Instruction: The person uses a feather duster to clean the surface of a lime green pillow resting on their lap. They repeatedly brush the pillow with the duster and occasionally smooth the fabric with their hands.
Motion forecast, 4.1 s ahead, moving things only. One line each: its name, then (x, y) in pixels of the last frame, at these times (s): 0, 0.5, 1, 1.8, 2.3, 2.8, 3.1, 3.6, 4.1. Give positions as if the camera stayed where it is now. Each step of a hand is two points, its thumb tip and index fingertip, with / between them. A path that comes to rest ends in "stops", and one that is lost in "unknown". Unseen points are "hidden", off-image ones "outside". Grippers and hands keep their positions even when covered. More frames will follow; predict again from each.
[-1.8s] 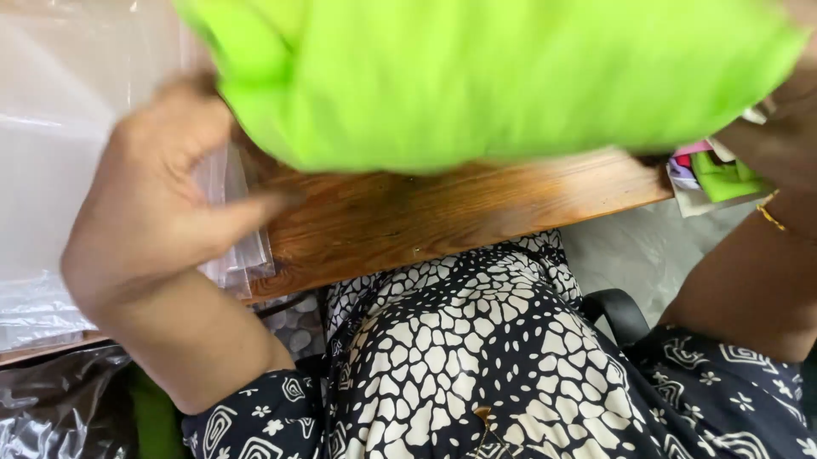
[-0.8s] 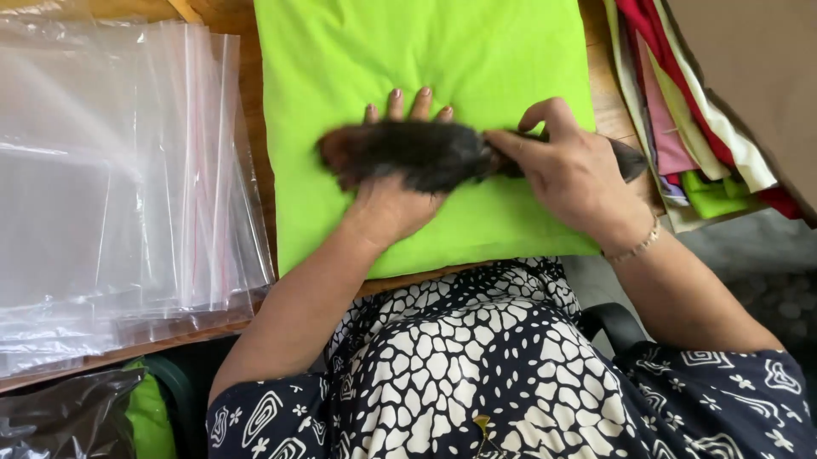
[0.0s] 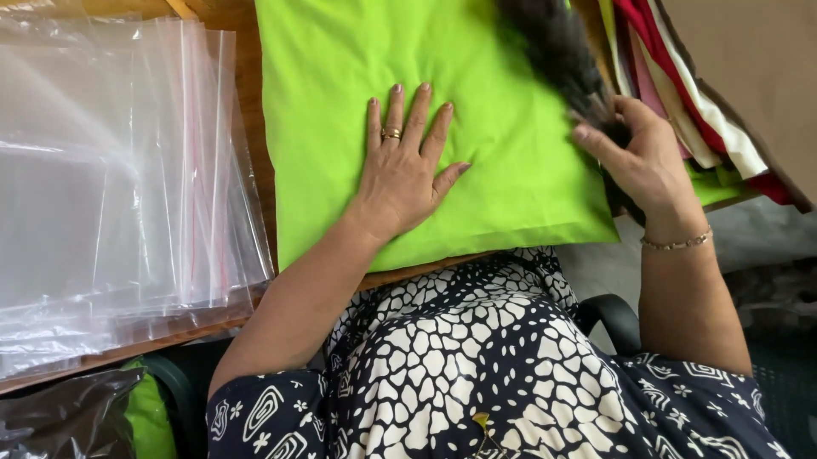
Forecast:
lime green pillow: (434, 105) (433, 144) (434, 164) (461, 130) (433, 147) (431, 131) (433, 145) (439, 145) (430, 146)
dark feather duster: (581, 83) (587, 123) (522, 125) (548, 114) (466, 196) (438, 143) (586, 55) (470, 31) (417, 21)
left hand: (468, 164)/(451, 102) (462, 185)/(430, 112) (485, 279)/(479, 195) (480, 166)/(453, 101) (467, 188)/(427, 116) (472, 177)/(436, 106) (472, 190)/(430, 106) (470, 194)/(428, 105) (463, 200)/(405, 119)
right hand: (577, 135)/(595, 104) (598, 187)/(632, 178) (545, 174)/(580, 169) (592, 145)/(582, 128) (551, 188)/(527, 162) (527, 152)/(491, 123) (625, 71)/(607, 51) (477, 58)/(456, 54) (419, 55)/(403, 62)

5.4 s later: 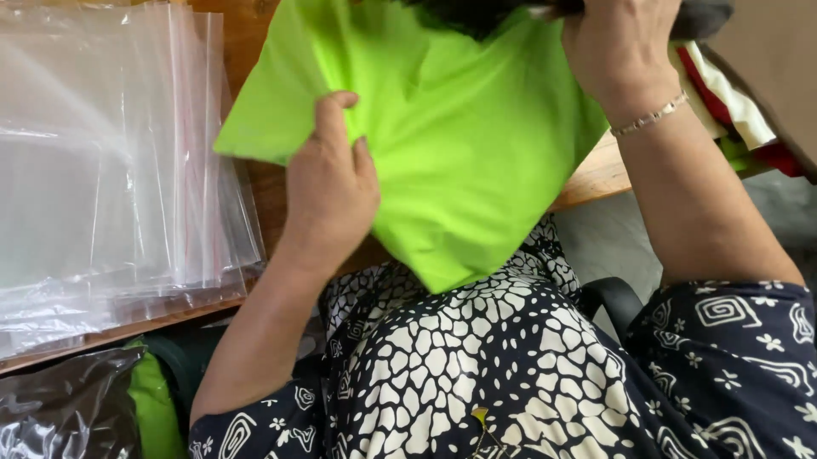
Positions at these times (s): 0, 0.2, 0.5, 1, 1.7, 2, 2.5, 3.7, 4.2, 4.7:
lime green pillow: (428, 108) (433, 124) (438, 154) (444, 145) (450, 142) (445, 154) (429, 103) (429, 134) (442, 139) (434, 134)
dark feather duster: hidden hidden (386, 68) (586, 13) (610, 44) (536, 99) hidden (497, 36) (454, 72) (517, 23)
left hand: (359, 153)/(355, 104) (454, 216)/(453, 167) (414, 106)/(350, 49) (436, 130)/(391, 72) (366, 91)/(292, 35) (361, 76)/(324, 68) (296, 153)/(282, 142) (394, 149)/(337, 113) (381, 71)/(378, 75) (416, 48)/(390, 8)

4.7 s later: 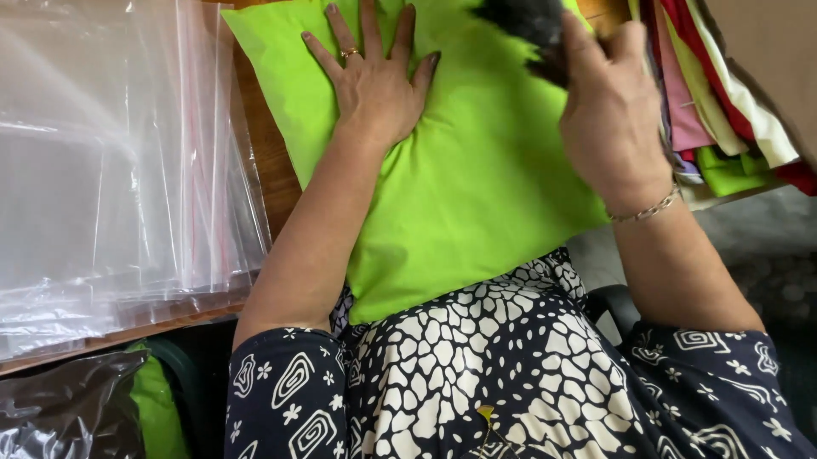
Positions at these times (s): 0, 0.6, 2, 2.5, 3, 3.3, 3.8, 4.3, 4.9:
lime green pillow: (447, 140) (457, 136) (450, 134) (447, 122) (446, 123) (463, 113) (466, 117) (459, 105) (469, 104)
dark feather duster: (539, 32) (604, 23) (600, 59) (596, 27) (487, 8) (463, 77) (441, 58) (588, 11) (576, 28)
left hand: (434, 53)/(407, 9) (431, 53)/(396, 3) (425, 49)/outside (333, 22)/(313, 19) (358, 88)/(311, 76) (385, 95)/(358, 46) (386, 100)/(362, 50) (388, 101)/(316, 56) (369, 53)/(311, 13)
right hand: (590, 72)/(572, 12) (634, 41)/(632, 4) (604, 119)/(625, 99) (631, 56)/(644, 56) (499, 1)/(489, 1) (531, 106)/(492, 65) (518, 105)/(472, 54) (644, 51)/(613, 22) (630, 71)/(606, 36)

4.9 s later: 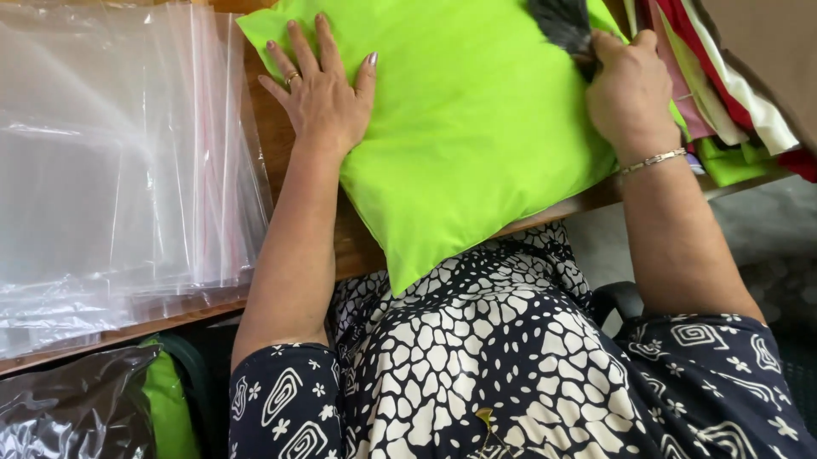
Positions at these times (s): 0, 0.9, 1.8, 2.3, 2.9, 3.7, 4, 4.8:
lime green pillow: (466, 102) (453, 117) (436, 112) (418, 117) (429, 116) (416, 118) (426, 115) (430, 117)
dark feather duster: (568, 28) (612, 60) (550, 37) (372, 90) (543, 53) (501, 66) (429, 91) (419, 113)
left hand: (369, 55)/(314, 18) (373, 61)/(320, 22) (387, 66)/(348, 24) (381, 73)/(373, 74) (345, 56)/(309, 9) (357, 58)/(317, 6) (362, 62)/(321, 15) (344, 67)/(300, 10)
right hand: (621, 67)/(597, 35) (630, 112)/(634, 94) (601, 77)/(586, 71) (423, 124)/(399, 92) (564, 32)/(563, 19) (520, 80)/(515, 25) (484, 136)/(457, 91) (481, 155)/(444, 118)

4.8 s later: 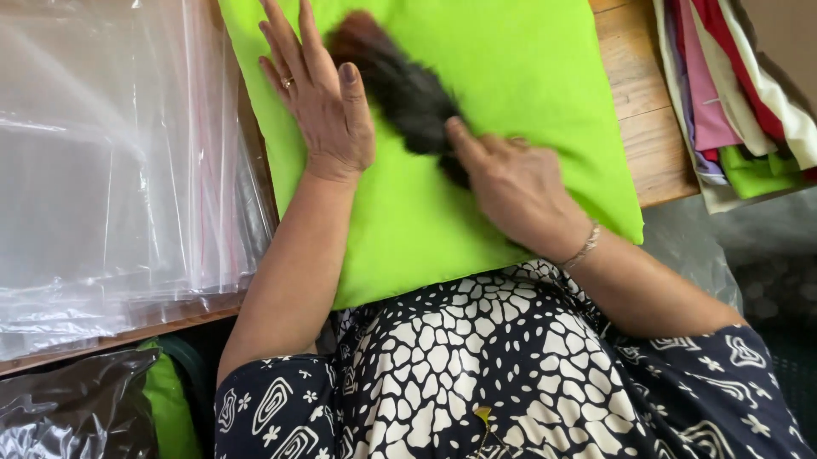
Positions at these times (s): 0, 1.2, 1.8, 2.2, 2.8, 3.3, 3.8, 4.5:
lime green pillow: (440, 121) (450, 124) (469, 132) (459, 131) (460, 128) (463, 118) (452, 117) (415, 153)
dark feather duster: (428, 115) hidden (659, 105) (659, 105) (659, 105) (657, 77) (662, 89) (761, 133)
left hand: (348, 67)/(300, 2) (430, 83)/(374, 22) (524, 107)/(503, 28) (491, 137)/(467, 68) (402, 126)/(328, 72) (447, 173)/(409, 77) (525, 111)/(439, 39) (428, 209)/(463, 139)
right hand: (493, 161)/(454, 120) (567, 44)/(591, 19) (520, 126)/(549, 43) (472, 140)/(471, 75) (472, 141)/(480, 73) (643, 127)/(665, 101) (662, 119)/(668, 116) (759, 144)/(769, 140)

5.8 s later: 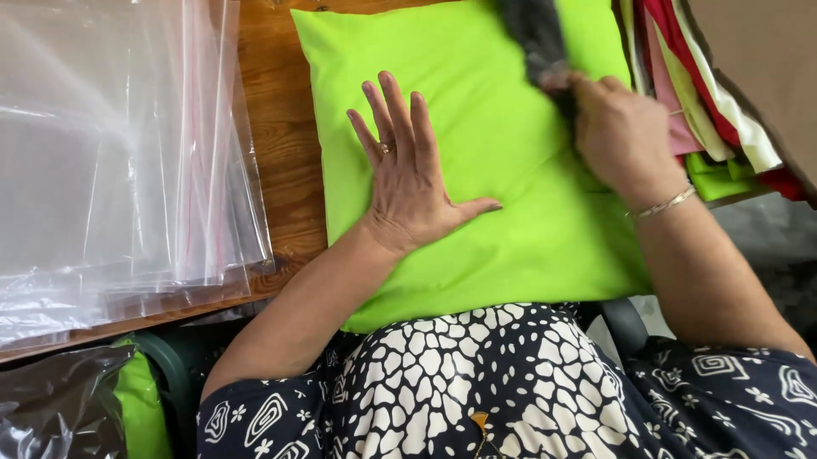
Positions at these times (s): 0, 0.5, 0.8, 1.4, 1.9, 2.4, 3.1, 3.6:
lime green pillow: (479, 159) (479, 161) (482, 157) (481, 158) (483, 152) (483, 154) (476, 152) (399, 131)
dark feather duster: (549, 61) (425, 137) (581, 37) (615, 39) (443, 97) (478, 119) (601, 67) hidden
left hand: (507, 206)/(417, 98) (483, 183)/(408, 100) (502, 202)/(432, 91) (498, 195)/(440, 98) (478, 202)/(413, 92) (477, 163)/(416, 85) (387, 100)/(379, 125) (382, 150)/(354, 167)
right hand: (592, 100)/(572, 79) (478, 188)/(453, 150) (616, 74)/(603, 56) (638, 84)/(637, 77) (518, 127)/(488, 103) (550, 157)/(524, 135) (628, 134)/(646, 88) unknown

